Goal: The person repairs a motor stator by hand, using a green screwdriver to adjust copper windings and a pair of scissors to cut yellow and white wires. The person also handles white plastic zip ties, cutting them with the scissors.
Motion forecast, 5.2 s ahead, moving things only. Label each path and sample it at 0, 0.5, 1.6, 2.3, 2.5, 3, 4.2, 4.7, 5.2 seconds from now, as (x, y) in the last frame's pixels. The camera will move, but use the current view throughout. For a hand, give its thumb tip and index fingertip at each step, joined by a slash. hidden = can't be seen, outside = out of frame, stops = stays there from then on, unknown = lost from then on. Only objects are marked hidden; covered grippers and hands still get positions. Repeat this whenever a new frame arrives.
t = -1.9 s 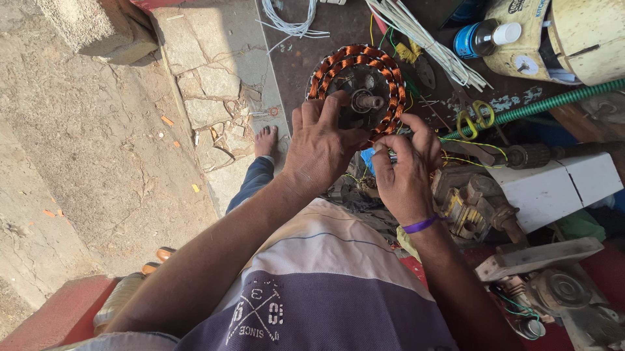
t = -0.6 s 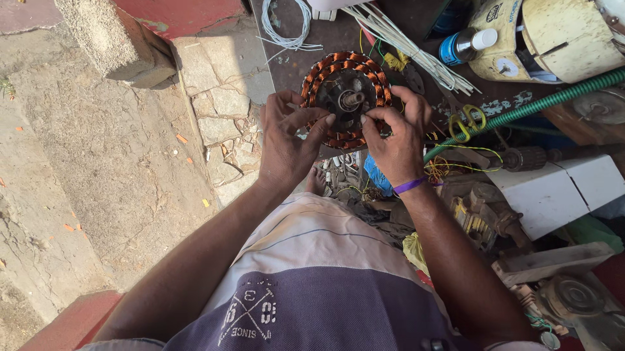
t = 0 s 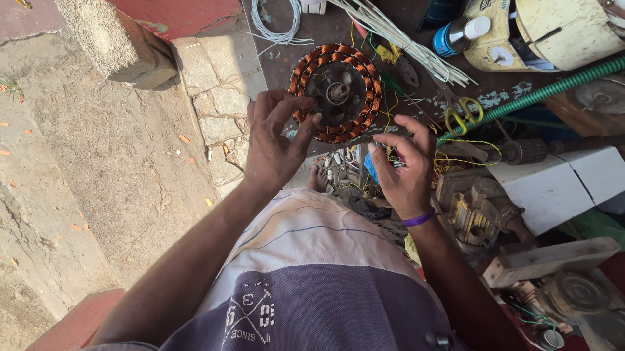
short white sleeve piece: hidden hidden (413, 103) hidden hidden hidden hidden hidden (425, 96)
left hand: (318, 123)/(312, 107) (334, 112)/(330, 101) (320, 160)/(323, 143) (318, 147)/(323, 133) (319, 142)/(317, 136) (310, 148)/(310, 138) (352, 147)/(355, 136) (353, 140)/(351, 135) (353, 138)/(352, 132)
right hand: (370, 148)/(376, 141) (335, 168)/(335, 165) (421, 110)/(428, 109) (381, 169)/(384, 155) (342, 167)/(359, 148) (336, 150)/(340, 143) (365, 147)/(368, 143) (374, 151)/(367, 135) (414, 119)/(419, 113)

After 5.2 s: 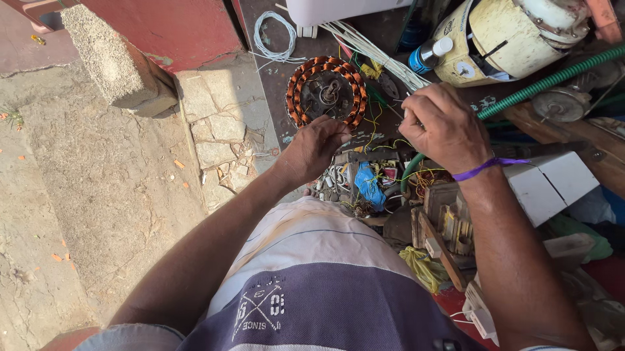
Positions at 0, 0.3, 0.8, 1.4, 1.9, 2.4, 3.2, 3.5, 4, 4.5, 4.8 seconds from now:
short white sleeve piece: (408, 95) (381, 116) (377, 121) (371, 126) (372, 126) (351, 131) (331, 135) hidden hidden hidden hidden
left hand: (346, 136)/(345, 132) (352, 131)/(349, 128) (353, 128)/(349, 125) (352, 131)/(348, 128) (352, 131)/(347, 129) (343, 138)/(340, 127) (318, 150)/(318, 123) (319, 150)/(319, 130) (319, 146)/(321, 124) (317, 146)/(323, 122) (323, 149)/(322, 128)
right hand: (400, 116)/(405, 109) (380, 122)/(387, 99) (382, 122)/(387, 109) (377, 126)/(382, 114) (375, 127)/(379, 117) (359, 131)/(375, 107) (338, 138)/(363, 102) (334, 139)/(362, 104) (333, 138)/(360, 106) (330, 139)/(354, 108) (330, 139)/(353, 107)

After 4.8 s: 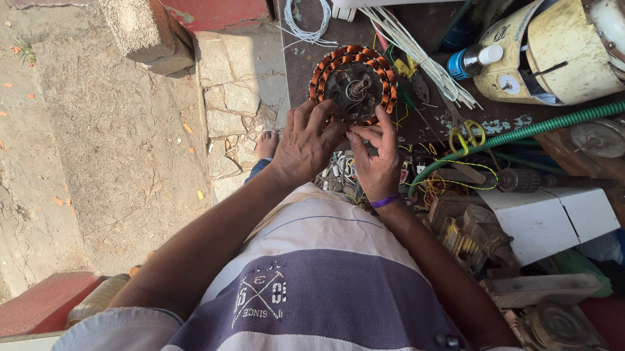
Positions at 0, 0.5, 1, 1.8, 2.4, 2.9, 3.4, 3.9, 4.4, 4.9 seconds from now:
copper-wound motor stator: (353, 89) (345, 95) (356, 93) (356, 107) stops
left hand: (341, 144)/(344, 122) (335, 140)/(342, 86) (308, 102)/(303, 83) (291, 96)/(314, 114) (309, 161)/(306, 168) (325, 158)/(339, 143) (327, 154)/(341, 143) (306, 185)/(310, 176) (328, 180)/(330, 172) (354, 162)/(356, 150)
right hand: (351, 135)/(380, 105) (436, 135)/(443, 130) (436, 112)/(438, 108) (345, 161)/(352, 159) (350, 162)/(356, 159) (344, 163)/(355, 159) (347, 160)/(353, 154) (357, 162)/(350, 161) (361, 133)/(366, 125) (361, 162)/(365, 153)

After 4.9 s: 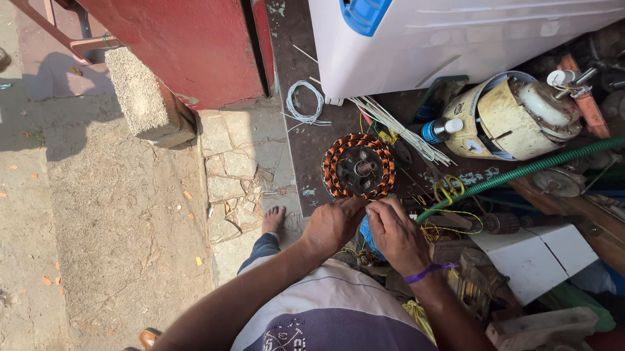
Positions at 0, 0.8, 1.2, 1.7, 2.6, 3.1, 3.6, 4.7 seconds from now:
left hand: (362, 212)/(363, 201) (367, 215)/(366, 207) (366, 215)/(366, 209) (376, 211)/(374, 204) (378, 210)/(378, 202) (380, 212)/(379, 204) (380, 213)/(380, 206) (357, 217)/(364, 204)
right hand: (369, 211)/(372, 204) (381, 217)/(375, 205) (398, 202)/(402, 196) (397, 201)/(401, 187) (398, 200)/(401, 189) (400, 202)/(402, 191) (395, 205)/(396, 195) (365, 214)/(384, 186)

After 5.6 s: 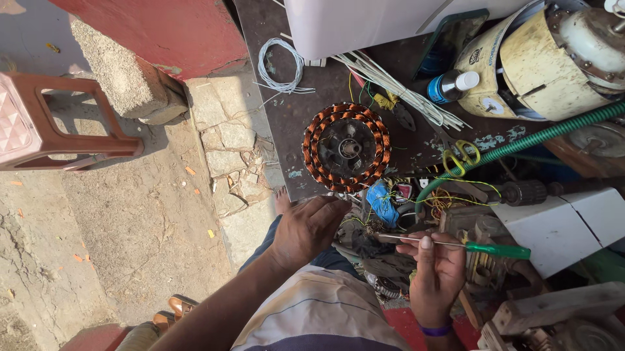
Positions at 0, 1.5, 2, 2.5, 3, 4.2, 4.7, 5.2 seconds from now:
green screwdriver: (467, 246) (345, 209) (343, 214) (353, 225) (361, 227) (345, 259) (358, 208) (357, 208)
left hand: (342, 216)/(347, 204) (326, 223)/(334, 205) (327, 220)/(333, 203) (328, 223)/(337, 204) (328, 226)/(344, 202) (332, 259)/(345, 233) (324, 266)/(342, 244) (327, 269)/(343, 248)
right hand: (425, 241)/(428, 232) (352, 211)/(352, 203) (353, 210)/(354, 202) (348, 237)/(353, 224) (355, 237)/(359, 230) (349, 265)/(353, 256) (344, 226)/(335, 224) (343, 223)/(336, 226)

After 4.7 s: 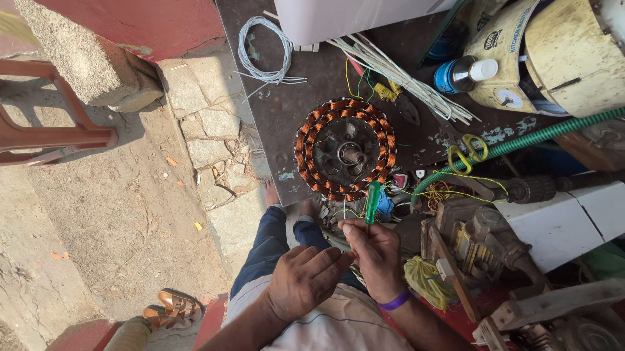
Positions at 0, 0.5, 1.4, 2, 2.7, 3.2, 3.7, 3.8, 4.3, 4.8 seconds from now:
green screwdriver: (370, 216) (369, 216) (408, 124) stops
yellow-handled scissors: (462, 145) (462, 145) (453, 132) (449, 286) (378, 250) (392, 248) (412, 246) (439, 239) (405, 240) (397, 229)
left hand: (334, 277)/(353, 254) (337, 279)/(353, 259) (298, 274)/(296, 273) (351, 221)/(354, 218) (337, 224)/(342, 225) (336, 229)/(341, 228) (345, 252)/(345, 251) (362, 239)/(359, 224) (358, 246)/(365, 221) (356, 250)/(362, 228)
right hand: (352, 231)/(342, 228) (350, 228)/(343, 231) (443, 141)/(453, 124) (438, 296)/(410, 254) (375, 238)/(361, 217) (376, 237)/(368, 221) (389, 243)/(380, 228) (413, 231)/(407, 214) (396, 227)/(385, 211) (392, 231)/(382, 211)

